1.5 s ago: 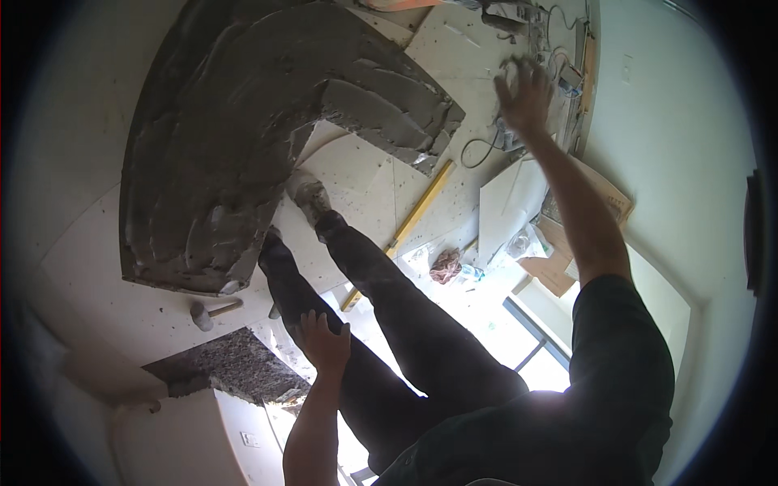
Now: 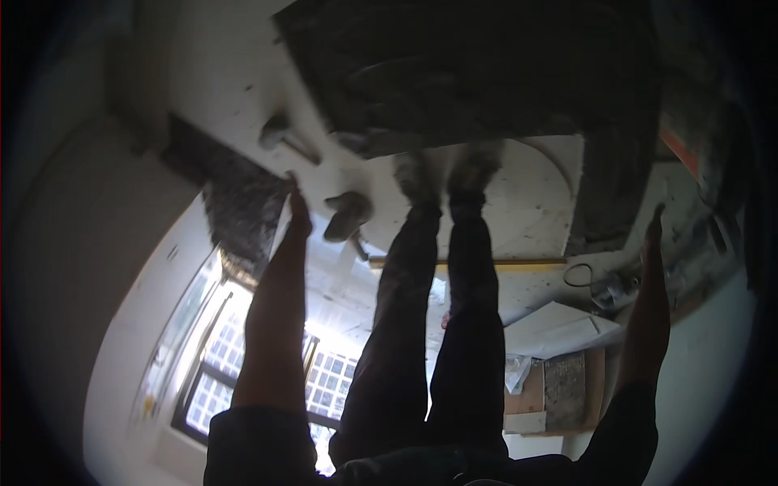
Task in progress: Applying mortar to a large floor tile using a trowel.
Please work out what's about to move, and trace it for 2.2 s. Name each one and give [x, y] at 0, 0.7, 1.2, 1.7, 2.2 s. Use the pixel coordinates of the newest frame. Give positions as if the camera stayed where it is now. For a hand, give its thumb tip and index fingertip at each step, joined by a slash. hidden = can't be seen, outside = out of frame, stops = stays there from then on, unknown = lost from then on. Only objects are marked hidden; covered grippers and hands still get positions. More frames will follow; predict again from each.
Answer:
large L-shaped mortar-covered tile: [486, 73] [500, 57] [491, 110] [488, 151] [536, 192]
left hand: [301, 172]/[320, 168] [281, 96]/[323, 88] [282, 131]/[315, 123] [288, 163]/[319, 162] [266, 173]/[299, 174]
right hand: [665, 212]/[661, 215] [657, 193]/[641, 193] [614, 240]/[594, 238] [601, 287]/[583, 288] [657, 343]/[635, 340]

